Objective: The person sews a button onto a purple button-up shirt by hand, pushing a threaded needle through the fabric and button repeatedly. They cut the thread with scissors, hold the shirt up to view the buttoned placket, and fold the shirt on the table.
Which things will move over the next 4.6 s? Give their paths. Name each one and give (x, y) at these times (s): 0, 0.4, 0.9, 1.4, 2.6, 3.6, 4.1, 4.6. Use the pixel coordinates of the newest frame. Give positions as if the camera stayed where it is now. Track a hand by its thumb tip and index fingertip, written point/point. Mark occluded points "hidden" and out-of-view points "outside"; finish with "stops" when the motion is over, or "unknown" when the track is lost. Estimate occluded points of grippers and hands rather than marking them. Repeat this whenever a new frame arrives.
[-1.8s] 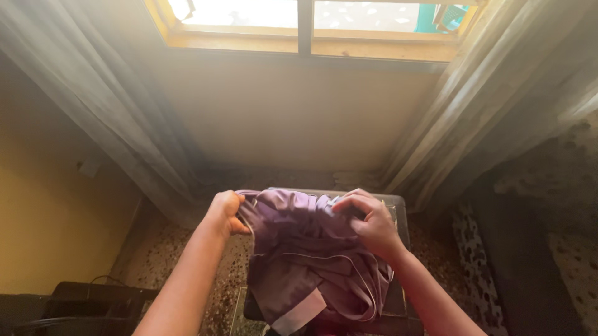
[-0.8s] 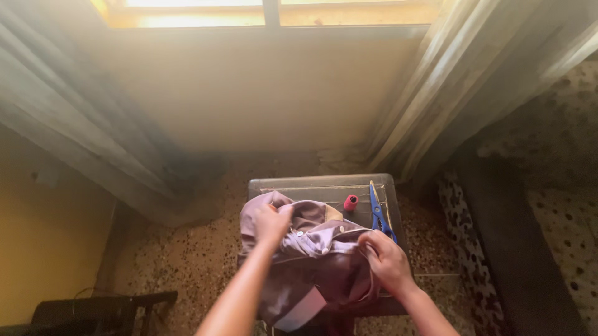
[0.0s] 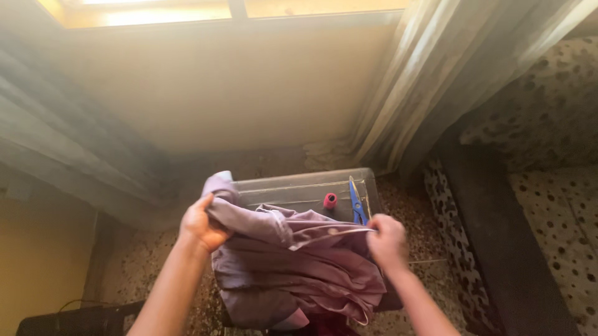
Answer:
purple button-up shirt: (294, 259) (307, 232) (307, 248) (311, 256) (311, 254) (302, 251) (298, 251) (307, 244)
left hand: (210, 194)/(228, 194) (218, 212)/(234, 197) (260, 259)/(260, 248) (271, 214)/(264, 226) (227, 229)/(233, 221) (224, 219)/(236, 219) (210, 235)/(223, 234) (190, 230)/(198, 226)
right hand: (374, 230)/(372, 226) (449, 217)/(447, 209) (451, 235)/(446, 228) (449, 247)/(453, 241) (424, 242)/(405, 248) (358, 287)/(372, 275) (387, 263)/(392, 255) (427, 226)/(431, 219)

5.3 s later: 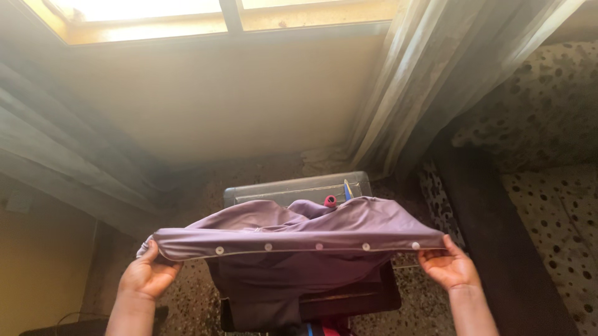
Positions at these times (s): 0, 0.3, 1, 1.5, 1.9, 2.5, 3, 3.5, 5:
left hand: (152, 238)/(162, 231) (151, 240)/(163, 233) (175, 258)/(198, 241) (214, 269)/(220, 267) (295, 272)/(285, 242) (230, 255)/(223, 246) (200, 234)/(237, 204) (230, 174)/(272, 139) (202, 207)/(232, 173)
right hand: (446, 228)/(436, 229) (458, 227)/(444, 223) (450, 244)/(424, 231) (416, 235)/(401, 243) (322, 273)/(314, 248) (419, 222)/(396, 229) (429, 211)/(394, 192) (372, 159)/(334, 136) (396, 175)/(364, 152)

